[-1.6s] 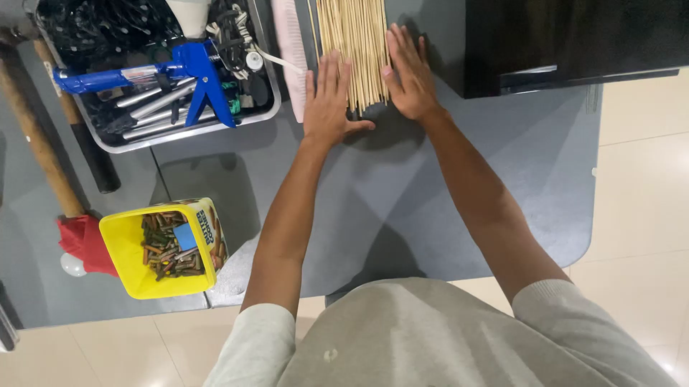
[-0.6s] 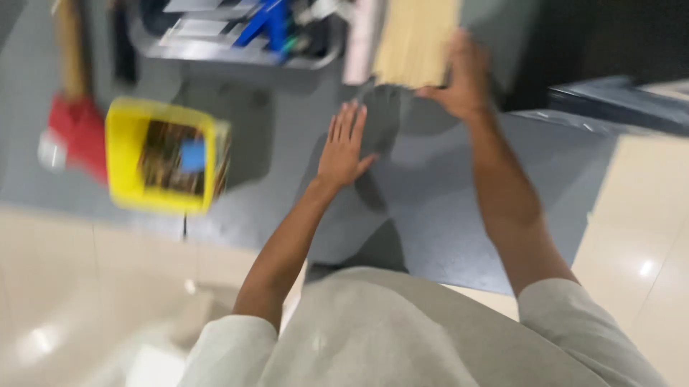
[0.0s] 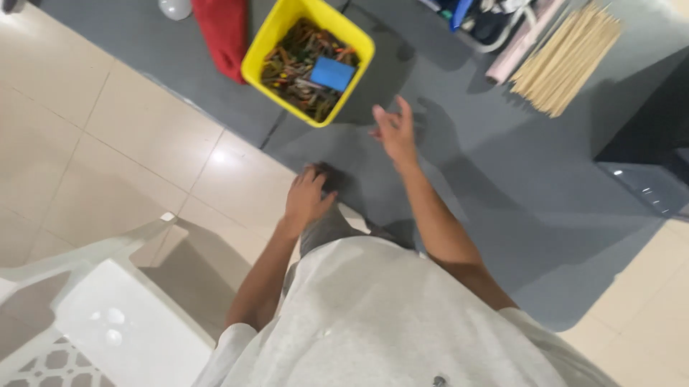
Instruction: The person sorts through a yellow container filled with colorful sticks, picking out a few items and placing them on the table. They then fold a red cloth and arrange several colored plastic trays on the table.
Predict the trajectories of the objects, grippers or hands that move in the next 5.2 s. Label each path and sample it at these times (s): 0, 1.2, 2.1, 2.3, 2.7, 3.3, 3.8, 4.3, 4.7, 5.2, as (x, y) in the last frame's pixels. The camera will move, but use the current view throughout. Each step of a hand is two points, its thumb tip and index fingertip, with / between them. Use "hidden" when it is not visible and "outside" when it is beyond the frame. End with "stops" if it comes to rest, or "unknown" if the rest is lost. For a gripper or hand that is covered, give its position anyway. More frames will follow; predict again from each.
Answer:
yellow plastic container: (308, 59) (273, 34) (295, 58) (292, 52) (296, 42) (282, 33) (276, 34) stops
blue rectangular block: (333, 73) (297, 77) hidden hidden hidden hidden hidden hidden hidden hidden
handful of colored sticks: hidden hidden hidden hidden hidden (321, 69) (337, 64) (335, 86) (310, 74) (313, 63)
left hand: (333, 194)/(324, 170) (288, 80)/(286, 85) outside outside outside (287, 32)/(299, 21) (291, 61)/(303, 43) (308, 93)/(321, 64) (283, 35)/(286, 27) (272, 25)/(281, 13)
right hand: (379, 112)/(396, 98) (307, 94)/(329, 67) (307, 94)/(315, 83) (304, 90)/(309, 81) (306, 76)/(323, 60) (318, 67)/(327, 53) (341, 44)/(340, 45) (343, 68)/(344, 65) (316, 57)/(316, 55) (315, 44)/(314, 42)

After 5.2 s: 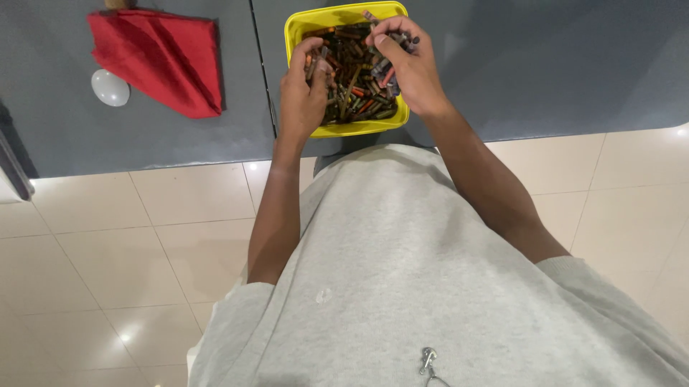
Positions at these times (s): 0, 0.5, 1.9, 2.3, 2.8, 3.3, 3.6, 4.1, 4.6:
long tan stick: hidden hidden hidden hidden hidden (455, 31) (404, 53) outside (497, 23)
short tan stick: hidden hidden hidden hidden hidden (372, 56) (366, 34) outside (468, 29)
left hand: (325, 60)/(322, 41) (327, 66)/(331, 50) (331, 74)/(328, 49) (326, 72)/(330, 57) (333, 61)/(339, 47) (355, 62)/(354, 51) (377, 52)/(378, 56) (379, 90)/(368, 42) (377, 85)/(381, 52)
right hand: (379, 38)/(376, 37) (385, 27)/(381, 28) (367, 80)/(353, 58) (367, 80)/(364, 65) (365, 94)/(361, 84) (429, 45)/(427, 42) (383, 67)/(389, 60) (494, 19)/(485, 20) (477, 28)/(485, 8)

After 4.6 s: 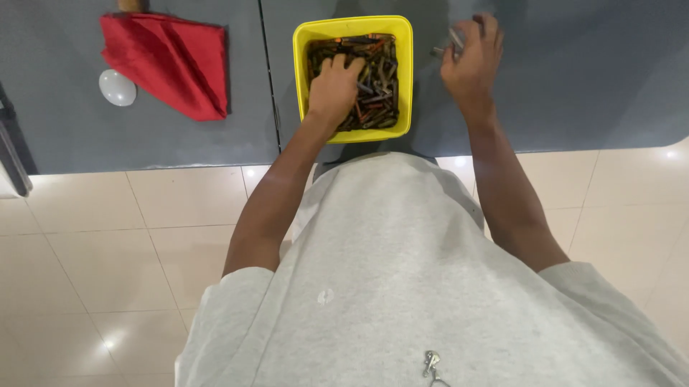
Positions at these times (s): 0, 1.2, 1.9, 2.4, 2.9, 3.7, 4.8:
yellow plastic container: (353, 78) (343, 69) (344, 69) (359, 71) (359, 71) (362, 79) (358, 67)
long tan stick: (456, 40) (432, 52) stops
thin dark nail: hidden hidden (373, 66) (457, 44) (452, 47) (443, 52) (443, 52)
left hand: (355, 92)/(359, 61) (332, 107)/(332, 105) (341, 111)/(341, 105) (359, 99)/(367, 47) (357, 45)/(349, 32) (311, 75)/(309, 60) (306, 69)/(296, 45)
right hand: (450, 46)/(457, 27) (370, 72)/(365, 66) (382, 72)/(387, 66) (459, 46)/(461, 49) (439, 52)/(440, 53) (330, 112)/(325, 93) (344, 98)/(339, 78)

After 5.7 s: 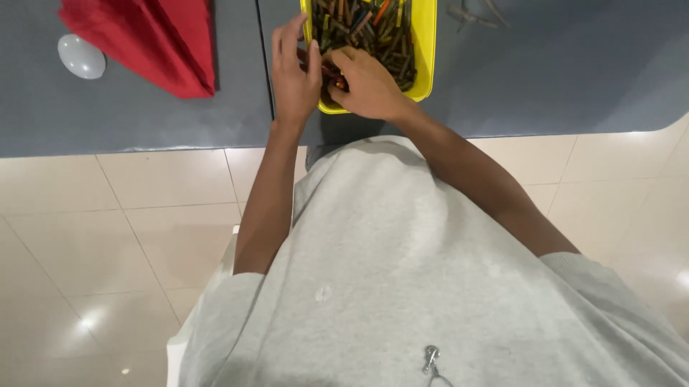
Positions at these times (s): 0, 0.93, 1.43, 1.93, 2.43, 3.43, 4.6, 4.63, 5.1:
small metal socket: hidden hidden hidden hidden hidden hidden (457, 55) (460, 56) (457, 40)
left hand: (312, 45)/(302, 16) (315, 46)/(306, 16) (320, 44)/(311, 17) (320, 42)/(310, 14) (318, 44)/(308, 17) (313, 42)/(302, 14) (361, 36)/outside (365, 39)/outside (404, 75)/(385, 24)
right hand: (331, 92)/(328, 61) (375, 17)/(370, 12) (391, 73)/(380, 37) (387, 31)/(387, 16) (351, 63)/(342, 48) (383, 14)/(371, 10) (458, 41)/(461, 42) (455, 45)/(459, 46) (456, 33)/(463, 19)

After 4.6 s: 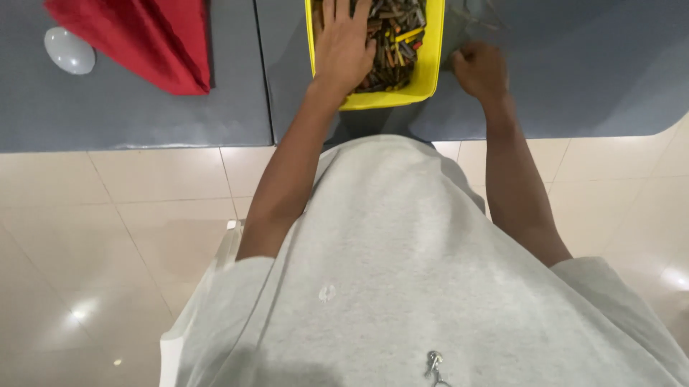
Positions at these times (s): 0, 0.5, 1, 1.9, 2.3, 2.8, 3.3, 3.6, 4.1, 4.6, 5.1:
yellow plastic container: (376, 43) (376, 43) (376, 43) (374, 43) (375, 39) (374, 41) (363, 58) (357, 67) (368, 51) (366, 59) (359, 61)
small metal socket: (465, 56) (454, 46) stops
left hand: (371, 37)/outside (410, 73)/(391, 22) (330, 65)/(310, 31) (317, 59)/(300, 27) (318, 59)/(299, 26) (312, 38)/(306, 5) unknown
right hand: (460, 46)/(464, 47) (462, 32)/(470, 18) unknown

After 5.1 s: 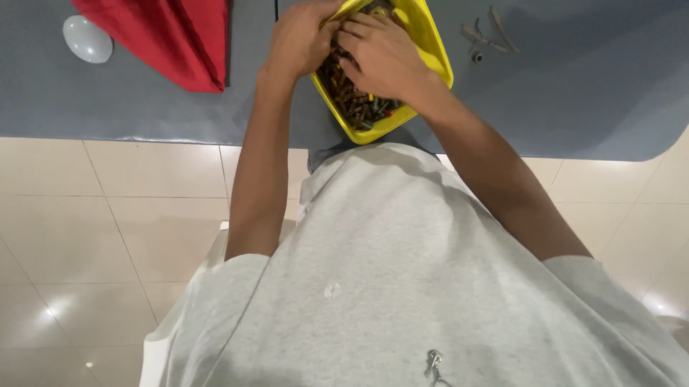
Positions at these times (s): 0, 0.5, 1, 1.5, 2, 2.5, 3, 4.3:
yellow plastic container: (379, 65) (379, 59) (370, 70) (368, 74) (375, 79) (357, 84) (362, 89) (370, 90)
left hand: (336, 22)/(344, 4) (342, 14)/outside (333, 105)/(297, 70) (320, 98)/(307, 69) (321, 57)/(326, 23) (329, 33)/(348, 14) (339, 44)/(330, 10) (380, 130)/(369, 89)
right hand: (345, 62)/(347, 38) (356, 90)/(360, 71) (364, 73)/(364, 45) (351, 84)/(336, 65) (373, 107)/(362, 98) (350, 86)/(337, 60) (371, 122)/(360, 99) (388, 118)/(383, 110)

